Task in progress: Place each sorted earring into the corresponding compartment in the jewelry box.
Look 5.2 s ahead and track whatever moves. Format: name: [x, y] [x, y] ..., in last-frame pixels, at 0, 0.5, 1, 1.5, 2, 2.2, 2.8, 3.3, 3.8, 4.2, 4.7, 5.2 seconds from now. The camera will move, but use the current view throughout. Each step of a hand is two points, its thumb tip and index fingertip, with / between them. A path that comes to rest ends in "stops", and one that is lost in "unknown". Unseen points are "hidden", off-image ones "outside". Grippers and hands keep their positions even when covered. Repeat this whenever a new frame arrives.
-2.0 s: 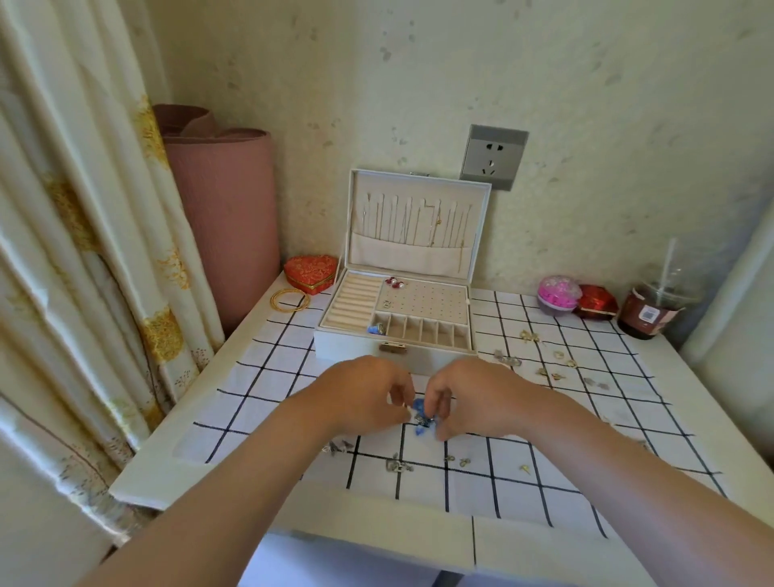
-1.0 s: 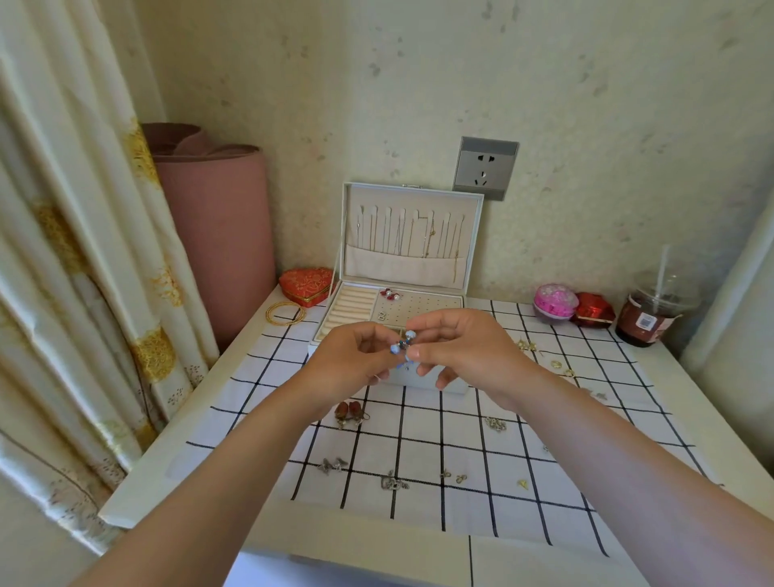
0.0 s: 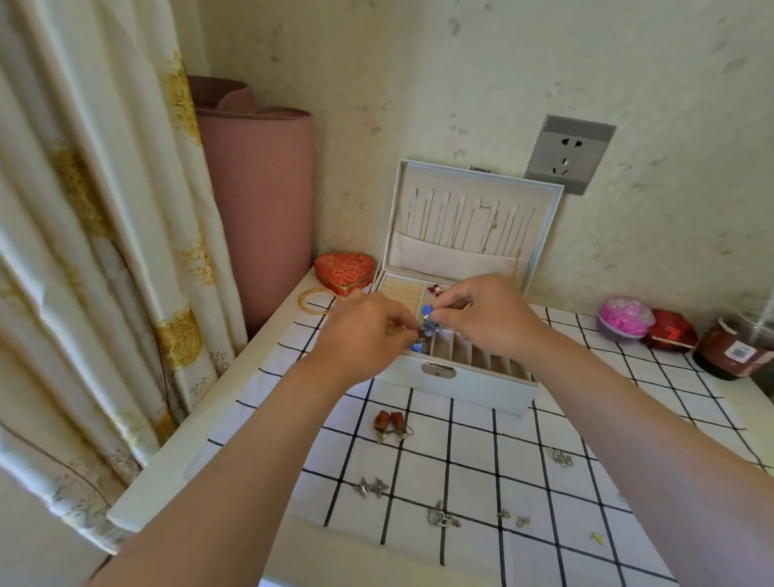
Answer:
blue flower earring: [427, 318] [419, 329] [423, 338] stops
red drop earring: [381, 422] [381, 422] [381, 422] [381, 422] [381, 422] hidden hidden hidden hidden [439, 348] [438, 349] hidden
red drop earring: [398, 422] [398, 422] [398, 422] [398, 422] [399, 415] [415, 389] [465, 307] [451, 335] [440, 349] stops
left hand: [416, 329]/[418, 325] [420, 335]/[412, 320] [414, 328]/[423, 323] [419, 329]/[419, 321] [389, 410]/[392, 395] [389, 417]/[394, 413] [416, 336]/[417, 323] [427, 295]/[427, 281] [446, 316]/[450, 305] [447, 332]/[449, 329] [442, 336]/[442, 329] [440, 350]/[447, 341]
right hand: [431, 313]/[427, 308] [427, 324]/[420, 326] [439, 331]/[419, 336] [433, 332]/[417, 326] [389, 417]/[399, 415] [394, 420]/[395, 419] [466, 312]/[459, 296] [448, 342]/[440, 326] [441, 349]/[438, 346] [457, 334]/[449, 330] [459, 335]/[435, 337] [460, 341]/[441, 338]

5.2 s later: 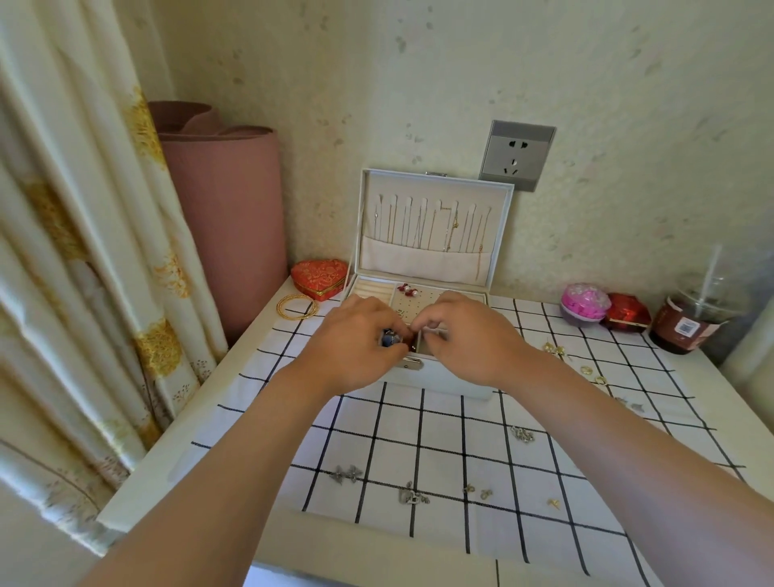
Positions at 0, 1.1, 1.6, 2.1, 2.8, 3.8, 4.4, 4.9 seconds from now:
silver bow earring: [339, 474] hidden [390, 335] hidden hidden hidden hidden [396, 302]
silver bow earring: [353, 473] hidden [399, 339] [410, 295] [397, 287] hidden hidden hidden
left hand: [405, 343]/[412, 334] [351, 460]/[344, 451] [389, 339]/[399, 329] [409, 297]/[411, 300] [383, 277]/[378, 279] [391, 260]/[389, 259] [395, 304]/[399, 285] [402, 303]/[400, 281]
right hand: [425, 334]/[406, 332] [367, 443]/[360, 436] [407, 353]/[400, 351] [415, 298]/[410, 291] [403, 287]/[398, 292] [391, 264]/[389, 261] [411, 292]/[406, 287] [407, 300]/[405, 302]

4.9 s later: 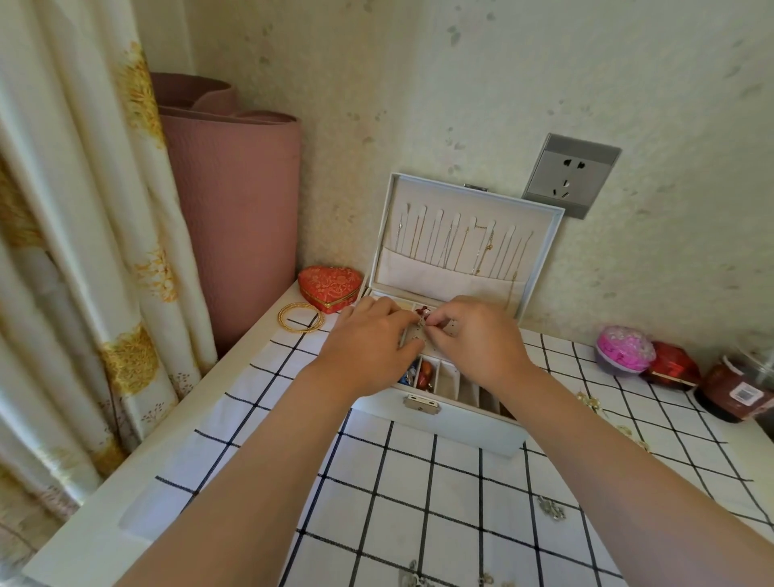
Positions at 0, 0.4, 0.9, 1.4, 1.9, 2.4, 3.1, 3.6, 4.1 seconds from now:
ornate silver earring: [409, 579] [409, 579] [409, 579] [410, 574] hidden hidden [446, 386] stops
ornate silver earring: [425, 586] [425, 586] [425, 586] [417, 582] hidden hidden [454, 385] [453, 388] [453, 391]
left hand: [422, 332]/[421, 304] [424, 335]/[425, 305] [421, 484]/[420, 472] outside/[412, 568] [394, 525]/[398, 512] [433, 362]/[439, 356] [452, 382]/[457, 379] [478, 445]/[481, 437] [496, 576]/[500, 571]
right hand: [427, 327]/[424, 329] [441, 324]/[429, 323] [451, 485]/[440, 483] outside/[412, 580] outside/[413, 577] [464, 363]/[462, 356] [465, 378]/[452, 381] [492, 483]/[480, 475] outside

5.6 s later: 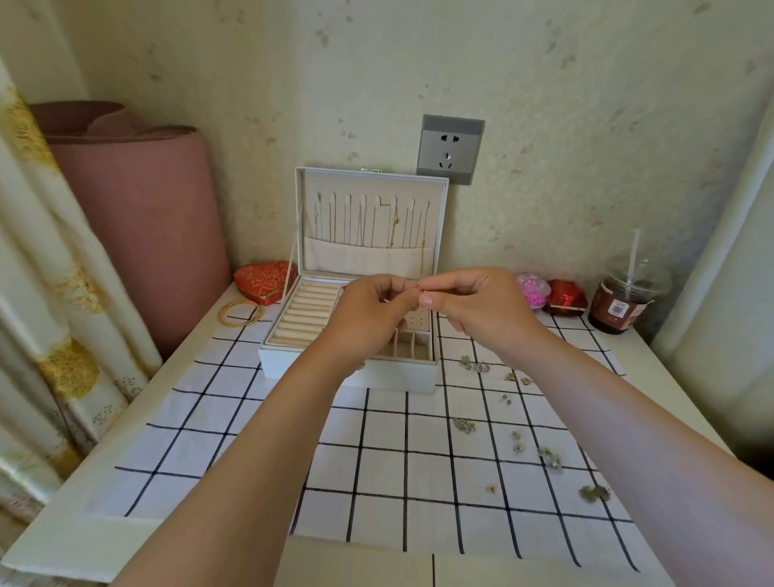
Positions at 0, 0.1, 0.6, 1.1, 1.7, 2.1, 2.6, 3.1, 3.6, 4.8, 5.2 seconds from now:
small stud earring: [417, 292] hidden hidden hidden [413, 284] [414, 301] [414, 320] [417, 320] stops
small stud earring: [422, 292] [422, 296] [423, 314] [422, 319] hidden hidden hidden hidden [424, 321] stops
silver filigree earring: [460, 424] [460, 424] [460, 424] [460, 424] [460, 424] [460, 424] [460, 424] [460, 424] [454, 422] [423, 327] [387, 298]
silver filigree earring: [469, 427] [469, 427] [469, 427] [469, 427] [469, 427] [469, 427] [469, 427] [469, 427] [462, 423] [429, 329] [393, 299]
left hand: [421, 289]/[422, 296] [419, 285]/[423, 291] [411, 291]/[401, 292] [406, 291]/[406, 291] [408, 281]/[417, 288] [420, 326]/[420, 312] [419, 329]/[418, 306] [431, 340]/[433, 317] [459, 417]/[464, 403] [416, 328]/[427, 327] [384, 300]/[390, 292]
right hand: [425, 297]/[420, 286] [427, 292]/[423, 280] [421, 316]/[421, 315] [424, 320]/[421, 322] [425, 288]/[420, 280] [427, 308]/[419, 311] [425, 313]/[418, 320] [455, 331]/[442, 326] [465, 429]/[463, 416] [432, 328]/[431, 327] [388, 289]/[389, 286]

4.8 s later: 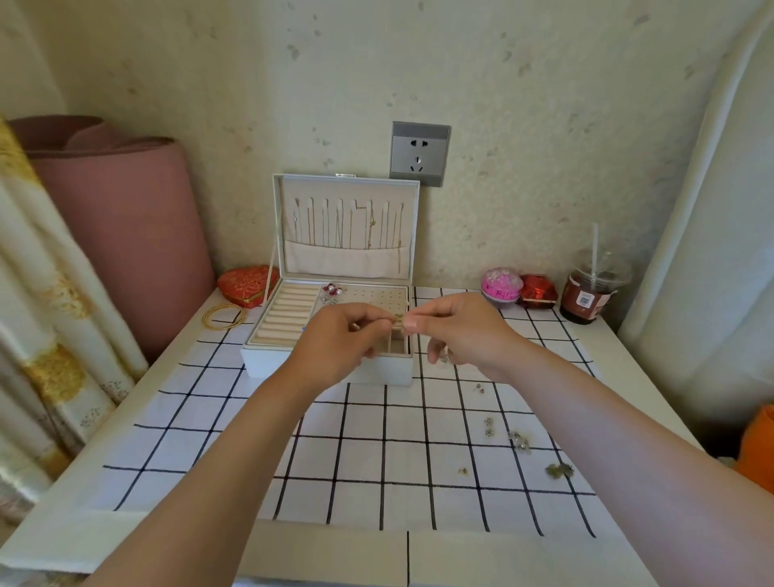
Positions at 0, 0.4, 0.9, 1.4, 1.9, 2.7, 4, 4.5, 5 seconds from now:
silver filigree earring: [395, 322] [362, 296] [325, 267] hidden hidden hidden [347, 302] stops
silver filigree earring: [402, 323] [367, 296] [328, 266] [345, 290] [338, 297] hidden [353, 304] stops
silver crystal earring: [457, 360] [457, 360] [457, 360] [457, 360] [457, 360] [457, 360] [457, 360] [457, 360] [447, 341]
left hand: [389, 323]/[399, 322] [358, 297]/[364, 290] [322, 268]/[324, 273] [316, 285]/[317, 280] [312, 280]/[314, 278] [337, 267]/[343, 266] [342, 295]/[344, 281] [448, 328]/[450, 318] [449, 350]/[447, 345]
right hand: [403, 322]/[403, 322] [362, 287]/[363, 284] [329, 270]/[328, 261] [345, 288]/[343, 291] [344, 295]/[339, 298] [345, 270]/[343, 263] [367, 280]/[355, 280] [461, 350]/[451, 340] [456, 351]/[453, 351]

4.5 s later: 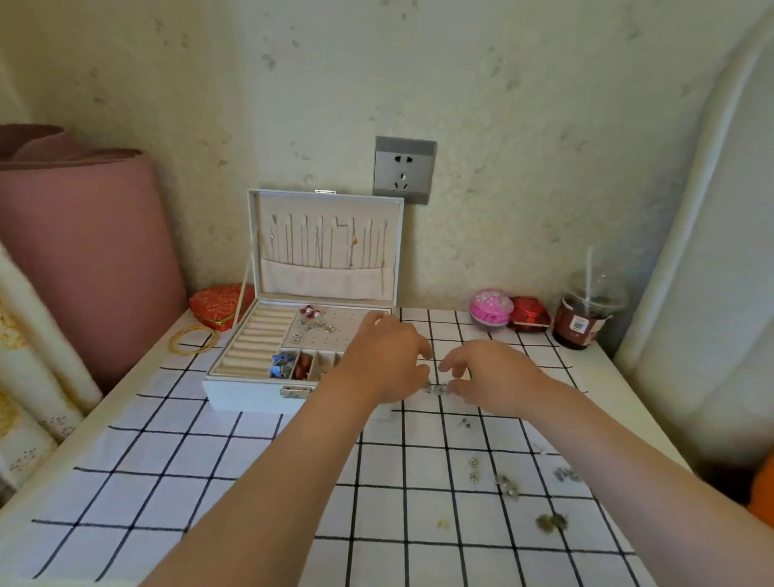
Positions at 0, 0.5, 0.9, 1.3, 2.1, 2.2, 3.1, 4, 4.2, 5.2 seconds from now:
silver crystal earring: [431, 389] [426, 390] [413, 352] [310, 324] [329, 350] [332, 353] hidden [341, 376] stops
silver crystal earring: [445, 390] [432, 370] [420, 353] [351, 330] [341, 352] [340, 354] hidden [343, 378] stops
tiny silver stud earring: [463, 421] [463, 421] [463, 421] [463, 421] [463, 421] [463, 421] [463, 421] [459, 429] [445, 410] [366, 305]
tiny silver stud earring: [468, 425] [468, 425] [468, 425] [468, 425] [468, 425] [468, 425] [468, 425] [465, 430] [450, 410] [371, 304]
left hand: [432, 357]/[435, 346] [433, 380]/[431, 374] [415, 349]/[419, 345] [303, 326]/[311, 317] [339, 350]/[334, 343] [335, 359]/[333, 348] [368, 365]/[370, 341] [460, 414]/[463, 421] [453, 404]/[457, 404] [361, 304]/[368, 310]
right hand: [446, 381]/[436, 369] [440, 382]/[438, 381] [417, 357]/[420, 358] [348, 335]/[347, 332] [334, 350]/[329, 345] [340, 352]/[337, 349] [404, 343]/[387, 342] [464, 431]/[464, 429] [475, 414]/[468, 416] [370, 308]/[363, 301]

